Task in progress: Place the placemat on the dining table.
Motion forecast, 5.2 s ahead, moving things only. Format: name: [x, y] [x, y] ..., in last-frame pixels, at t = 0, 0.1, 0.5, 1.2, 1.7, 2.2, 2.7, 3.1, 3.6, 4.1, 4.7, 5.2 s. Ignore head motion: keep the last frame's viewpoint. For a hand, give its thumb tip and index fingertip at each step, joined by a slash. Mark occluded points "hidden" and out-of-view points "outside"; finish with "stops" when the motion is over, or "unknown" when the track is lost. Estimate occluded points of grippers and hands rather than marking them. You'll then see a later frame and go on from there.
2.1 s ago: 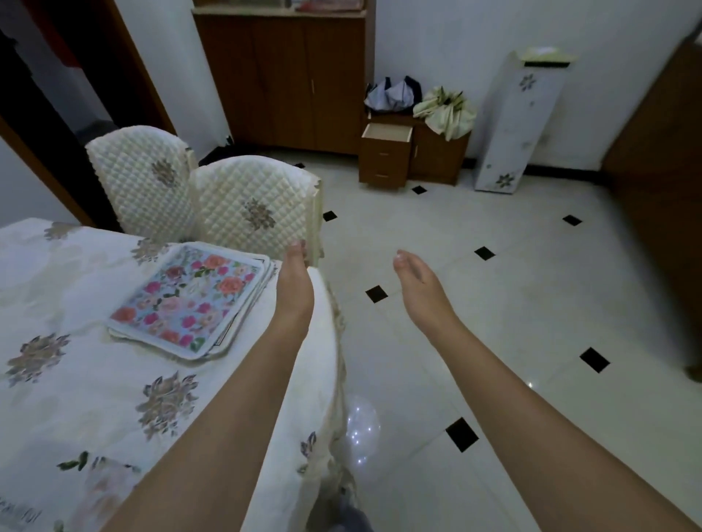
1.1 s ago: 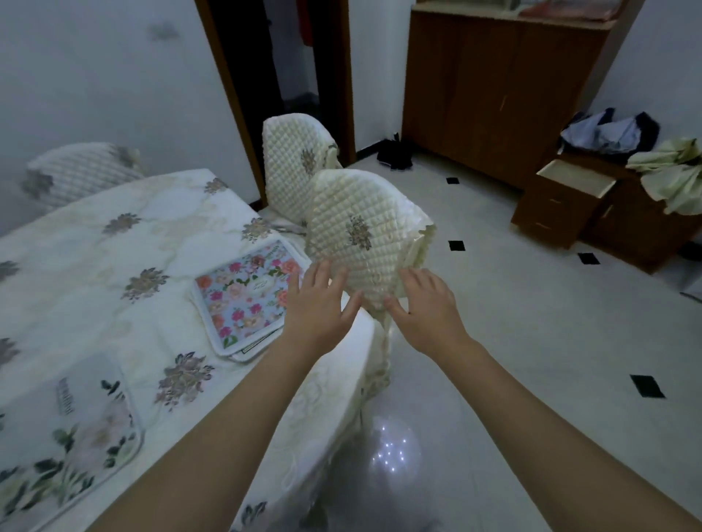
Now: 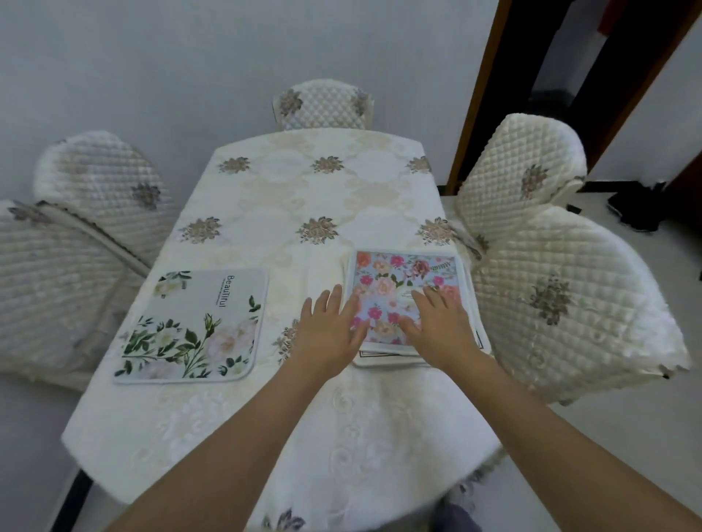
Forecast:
blue placemat with pink roses: [404, 296] [404, 296] [407, 300] [405, 303] [403, 306] [405, 304] [408, 302] [451, 312] [566, 294] [648, 224] [667, 203] [666, 162]
left hand: [364, 319]/[353, 290] [365, 317]/[355, 290] [399, 323]/[383, 311] [389, 335]/[354, 316] [382, 329]/[347, 327] [366, 327]/[358, 326] [360, 330]/[363, 316] [413, 352]/[414, 341] [550, 337]/[542, 325] [619, 255]/[614, 239] [645, 206]/[647, 194] [664, 167]/[662, 158]
right hand: [402, 313]/[415, 287] [404, 309]/[414, 285] [440, 314]/[440, 298] [451, 324]/[457, 292] [456, 323]/[464, 290] [455, 334]/[465, 311] [460, 349]/[478, 338] [511, 371]/[523, 379] outside outside outside outside

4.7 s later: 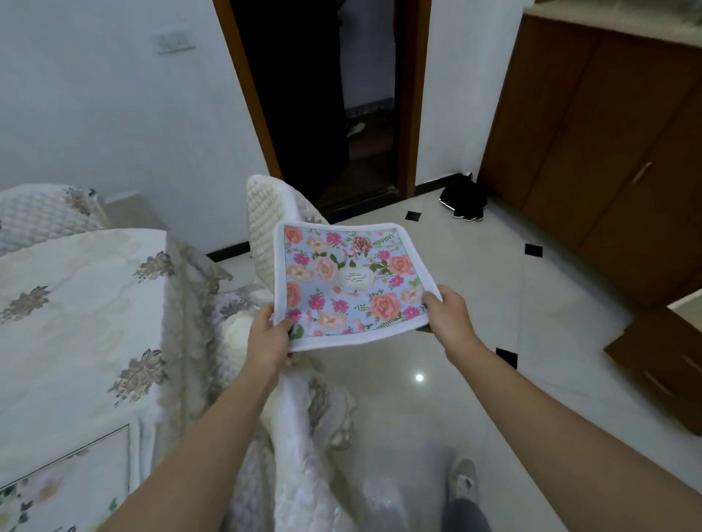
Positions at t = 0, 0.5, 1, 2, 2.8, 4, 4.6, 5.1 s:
blue placemat with pink roses: [351, 281] [369, 208] [283, 198] [198, 208] [139, 259] [130, 293] [103, 283] [103, 280]
left hand: [289, 319]/[289, 303] [325, 247]/[322, 236] [240, 227]/[238, 226] [213, 230]/[185, 236] [145, 294]/[122, 300] [163, 317]/[162, 325] [133, 311]/[133, 317] [126, 311]/[129, 318]
right hand: [427, 296]/[416, 292] [429, 217]/[422, 210] [324, 193]/[322, 188] [232, 209]/[220, 208] [171, 227]/[164, 224] [166, 257]/[165, 255] [140, 252]/[141, 249] [145, 251]/[148, 245]

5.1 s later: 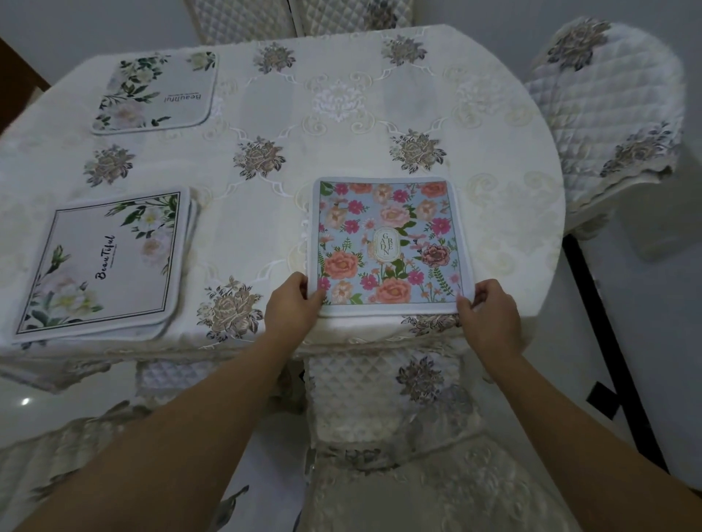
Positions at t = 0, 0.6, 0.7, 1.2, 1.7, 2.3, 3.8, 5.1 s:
left hand: [323, 285]/[311, 290] [322, 286]/[308, 292] [322, 286]/[307, 292] [327, 260]/[317, 248] [369, 209]/[371, 184] [368, 209]/[356, 180] [332, 324]/[333, 295] [333, 329]/[333, 298]
right hand: [459, 293]/[473, 297] [459, 293]/[472, 296] [458, 292]/[471, 293] [434, 257]/[446, 234] [374, 209]/[378, 189] [387, 205]/[391, 186] [436, 316]/[445, 294] [438, 334]/[446, 300]

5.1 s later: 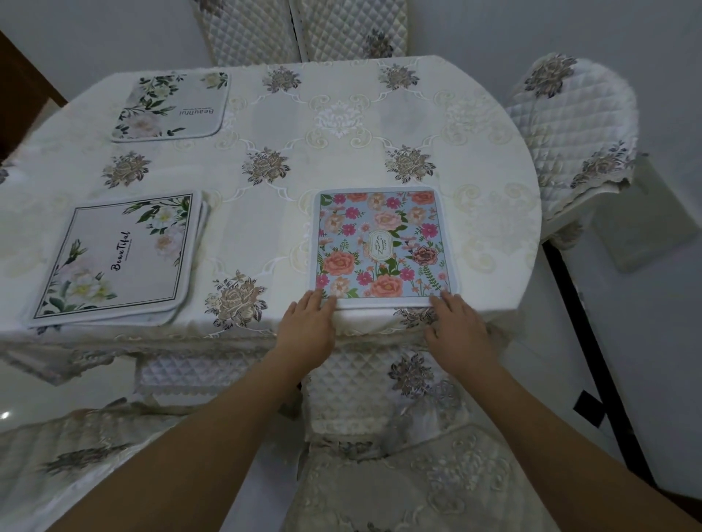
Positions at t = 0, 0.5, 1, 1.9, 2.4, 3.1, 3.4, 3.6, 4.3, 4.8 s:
left hand: [331, 317]/[331, 290] [334, 304]/[319, 280] [339, 222]/[313, 181] outside outside outside outside/[9, 231] [38, 278]/[45, 261] [56, 301]/[37, 273] [54, 297]/[33, 284]
right hand: [427, 322]/[434, 292] [405, 305]/[418, 276] [366, 223]/[387, 180] outside outside [32, 258]/[75, 228] [68, 238]/[107, 215] [107, 264]/[142, 243] [132, 293]/[176, 261] [128, 292]/[169, 274]

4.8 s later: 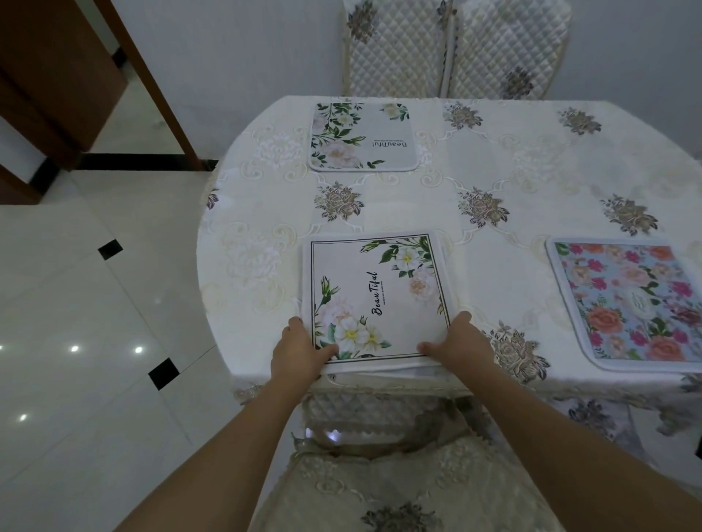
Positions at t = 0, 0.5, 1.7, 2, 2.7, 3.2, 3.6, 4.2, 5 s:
white black-bordered "Beautiful" placemat: [376, 298] [374, 297] [218, 227] [219, 228] [252, 220] [382, 280] [407, 317] [386, 329] [374, 323]
green and yellow floral placemat: hidden [405, 370] [254, 279] [256, 279] [224, 234] stops
left hand: [338, 344]/[303, 327] [322, 334]/[307, 326] [174, 271]/[157, 274] [176, 273]/[157, 270] [188, 256]/[185, 261] [318, 298]/[313, 304] [345, 349]/[339, 340] [358, 387]/[355, 375] [306, 346]/[302, 340]
right hand: [418, 344]/[456, 326] [436, 330]/[455, 330] [274, 239]/[291, 232] [274, 238]/[292, 224] [323, 235]/[327, 235] [455, 320]/[459, 324] [474, 373]/[479, 374] [436, 377]/[446, 375] [443, 326]/[450, 326]

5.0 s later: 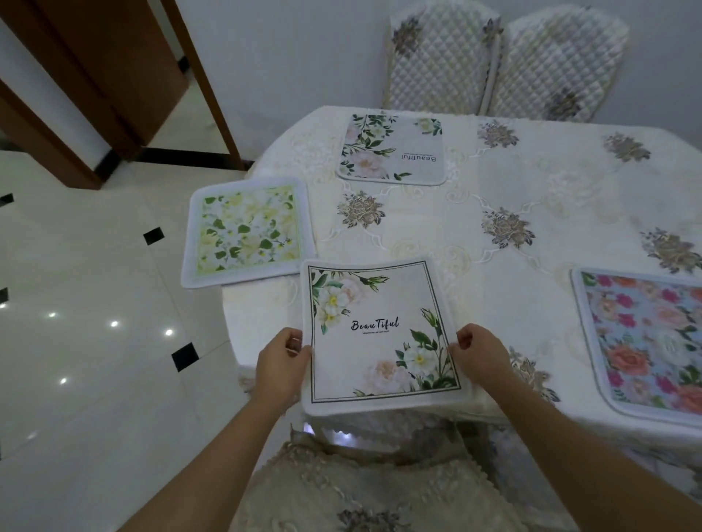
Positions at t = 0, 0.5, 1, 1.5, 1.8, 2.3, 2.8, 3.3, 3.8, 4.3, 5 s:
white black-bordered "Beautiful" placemat: [378, 331] [394, 310] [388, 313] stops
left hand: [308, 346]/[305, 339] [325, 308]/[320, 298] [318, 322]/[315, 305] [325, 303]/[317, 288] [351, 272]/[355, 260] [383, 271]/[385, 252] [358, 263]/[358, 248] [347, 280]/[344, 265] [341, 337]/[336, 322] [343, 384]/[337, 362] [353, 402]/[353, 378]
right hand: [449, 344]/[456, 344] [463, 337]/[469, 340] [457, 342]/[465, 346] [447, 317]/[457, 300] [407, 281]/[411, 261] [390, 269]/[391, 253] [424, 272]/[428, 255] [429, 286]/[436, 268] [433, 349]/[439, 326] [430, 392]/[436, 364] [415, 402]/[413, 369]

